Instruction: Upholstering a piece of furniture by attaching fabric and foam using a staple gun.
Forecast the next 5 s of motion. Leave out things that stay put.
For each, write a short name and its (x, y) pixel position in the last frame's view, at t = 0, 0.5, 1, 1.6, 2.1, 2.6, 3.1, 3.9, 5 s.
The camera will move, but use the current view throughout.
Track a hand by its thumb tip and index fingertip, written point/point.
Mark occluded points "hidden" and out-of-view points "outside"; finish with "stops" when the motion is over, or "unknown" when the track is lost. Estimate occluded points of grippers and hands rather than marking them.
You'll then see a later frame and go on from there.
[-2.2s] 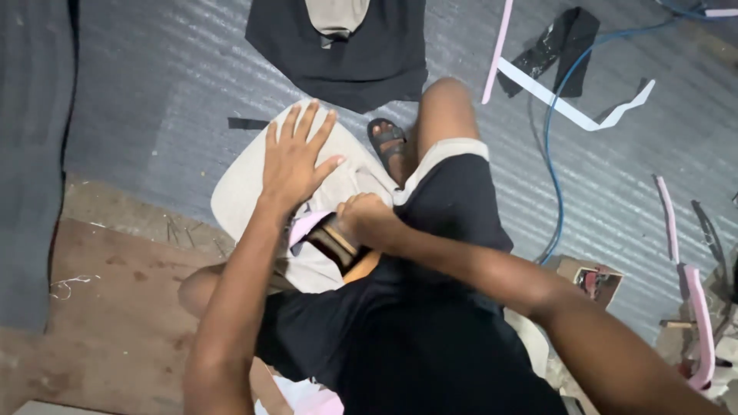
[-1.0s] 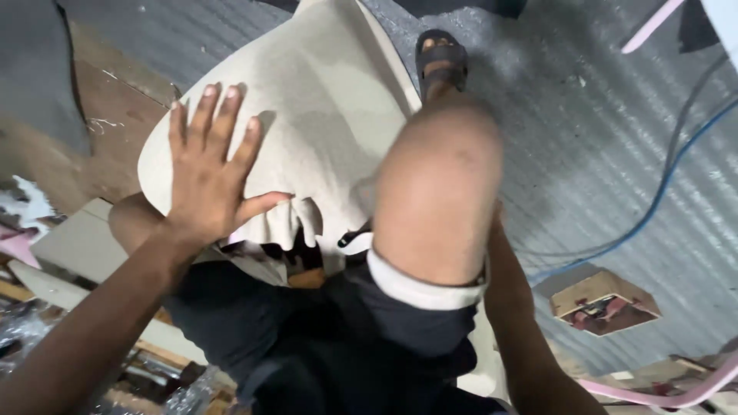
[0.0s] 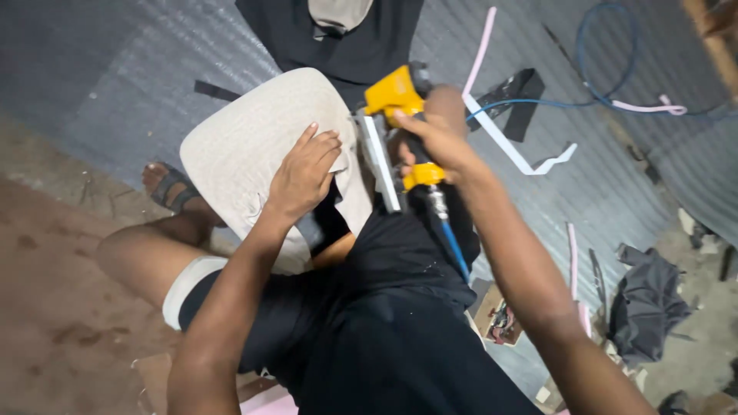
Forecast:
yellow pneumatic staple gun: (401, 121) (381, 117) (379, 128) (377, 132) (383, 123) (377, 132) (369, 140) (369, 135) (400, 147)
beige fabric-covered furniture piece: (277, 167) (268, 155) (266, 145) (263, 147) (265, 153) (262, 149) (261, 147) (264, 153) (284, 174)
left hand: (332, 170)/(341, 148) (343, 163)/(341, 156) (344, 161)/(341, 156) (342, 160)/(337, 160) (342, 166)/(337, 166) (340, 165)/(335, 164) (336, 166)/(331, 166) (338, 170)/(334, 172) (318, 170)/(311, 134)
right hand: (400, 116)/(397, 127) (375, 114)/(382, 146) (369, 133)/(376, 147) (370, 136)/(381, 147) (383, 131)/(390, 146) (375, 141)/(378, 151) (365, 147)/(368, 158) (358, 142)/(359, 152) (386, 147)/(385, 135)

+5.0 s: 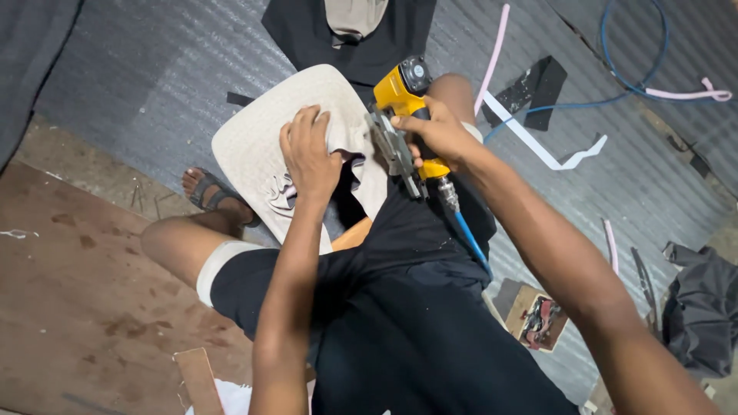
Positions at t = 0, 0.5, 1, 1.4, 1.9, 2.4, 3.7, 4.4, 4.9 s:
yellow pneumatic staple gun: (406, 115) (389, 111) (384, 115) (372, 124) (376, 114) (371, 124) (374, 121) (395, 96) (357, 120)
left hand: (333, 149)/(326, 114) (338, 154)/(344, 135) (342, 145)/(342, 148) (347, 152)/(347, 154) (341, 152)/(343, 157) (343, 155)/(346, 154) (337, 161)/(341, 149) (343, 166)/(343, 160) (337, 165)/(341, 158)
right hand: (394, 121)/(395, 112) (379, 121)/(378, 109) (373, 126)/(371, 125) (367, 136)/(376, 147) (370, 122)/(368, 119) (365, 135)/(361, 134) (369, 137)/(362, 133) (387, 109)/(387, 112) (356, 134)/(351, 126)

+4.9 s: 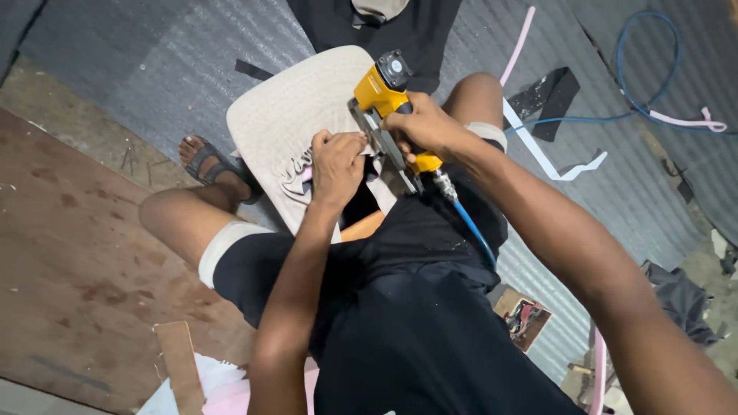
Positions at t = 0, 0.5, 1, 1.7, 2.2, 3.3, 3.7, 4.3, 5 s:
yellow pneumatic staple gun: (386, 110) (384, 119) (378, 118) (368, 119) (362, 122) (471, 97) (558, 154) (496, 105) (394, 105)
beige fabric-covered furniture piece: (311, 133) (311, 130) (312, 135) (311, 139) (308, 131) (315, 132) (331, 126) (325, 121) (306, 116)
left hand: (358, 153)/(364, 147) (365, 155)/(364, 155) (363, 160)/(364, 162) (362, 167)/(361, 169) (363, 173)/(361, 172) (306, 142)/(301, 131) (357, 89)/(322, 47) (361, 142)/(364, 104) (360, 140)/(363, 127)
right hand: (384, 124)/(378, 115) (382, 129)/(382, 133) (371, 135)/(369, 133) (363, 131)/(363, 132) (353, 138)/(353, 130) (461, 105)/(468, 90) (551, 145)/(555, 143) (506, 99)/(492, 112) (383, 93)/(388, 123)

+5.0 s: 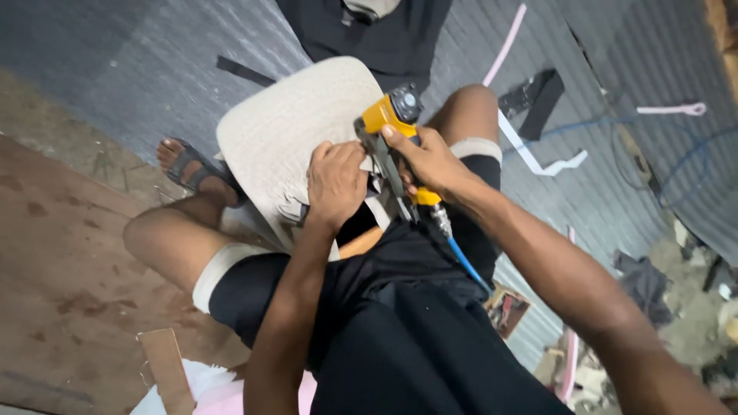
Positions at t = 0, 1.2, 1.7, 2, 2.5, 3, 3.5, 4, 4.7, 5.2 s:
yellow pneumatic staple gun: (395, 136) (391, 132) (382, 139) (374, 141) (352, 152) (345, 162) (334, 165) (331, 160) (326, 173) (314, 164)
beige fabric-covered furniture piece: (306, 144) (300, 140) (296, 144) (304, 149) (306, 150) (308, 146) (306, 157) (299, 163) (295, 162) (289, 152)
left hand: (361, 167)/(364, 155) (360, 167)/(362, 165) (355, 171)/(355, 167) (299, 154)/(285, 137) (312, 153)/(280, 93) (309, 161)/(285, 89) (307, 178)/(282, 100) (310, 203)/(270, 120) (306, 207)/(265, 125) (232, 138)/(212, 96)
right hand: (386, 126)/(389, 152) (376, 131)/(380, 153) (368, 135)/(377, 152) (364, 142)/(365, 149) (341, 153)/(346, 168) (327, 171)/(341, 181) (317, 171)/(329, 181) (317, 170)/(326, 179) (309, 178)/(322, 192) (304, 179)/(318, 182)

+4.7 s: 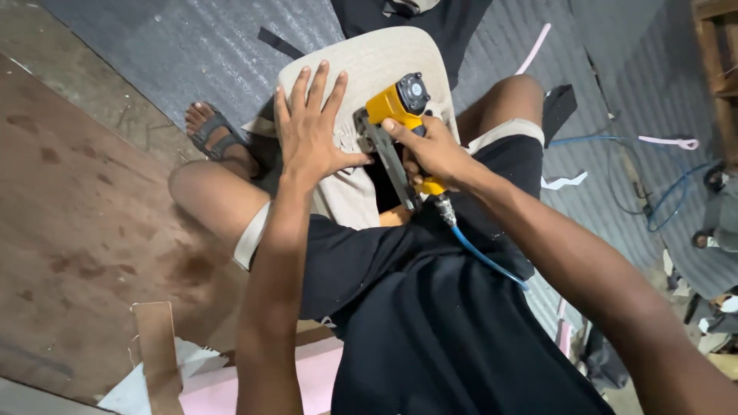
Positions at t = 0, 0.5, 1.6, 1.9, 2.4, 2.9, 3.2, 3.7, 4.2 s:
yellow pneumatic staple gun: (400, 123) (396, 120) (392, 129) (444, 126) (567, 178) (497, 194) (464, 202) (422, 212) (422, 212)
beige fabric-covered furniture piece: (363, 115) (359, 105) (347, 103) (355, 105) (379, 109) (393, 98) (394, 98) (364, 119) (356, 97)
left hand: (363, 164)/(343, 73) (312, 79)/(292, 40) (276, 41)/(287, 52) (299, 65)/(295, 55) (377, 67)/(350, 31) (442, 69)/(411, 17) (428, 77)/(406, 21) (356, 48)/(329, 59) (332, 47)/(319, 55)
right hand: (386, 124)/(390, 145) (379, 126)/(385, 136) (352, 134)/(362, 137) (419, 132)/(424, 137) (565, 168)/(566, 171) (483, 192)/(481, 189) (482, 161)/(479, 156) (507, 63)/(502, 54) (352, 48)/(344, 35)

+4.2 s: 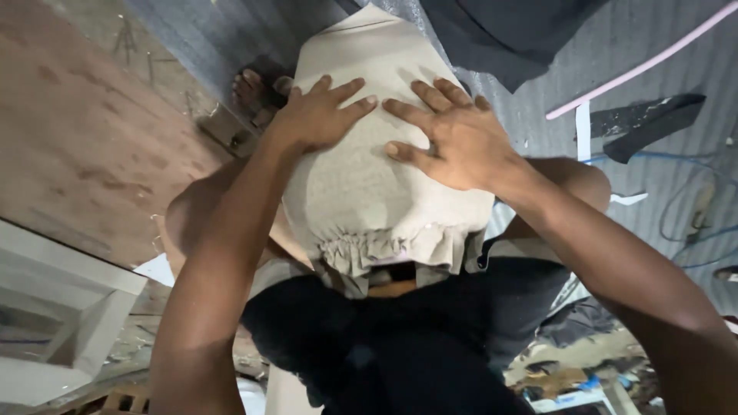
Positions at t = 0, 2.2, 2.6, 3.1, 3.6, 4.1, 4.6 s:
beige fabric-covered furniture piece: (386, 167) (413, 311) (413, 311) (413, 311) (413, 311) (413, 311) (408, 281)
right hand: (387, 151)/(389, 100) (630, 365)/(618, 341) outside outside (416, 278)/(407, 249) (376, 306)/(365, 282) (434, 261)/(448, 256)

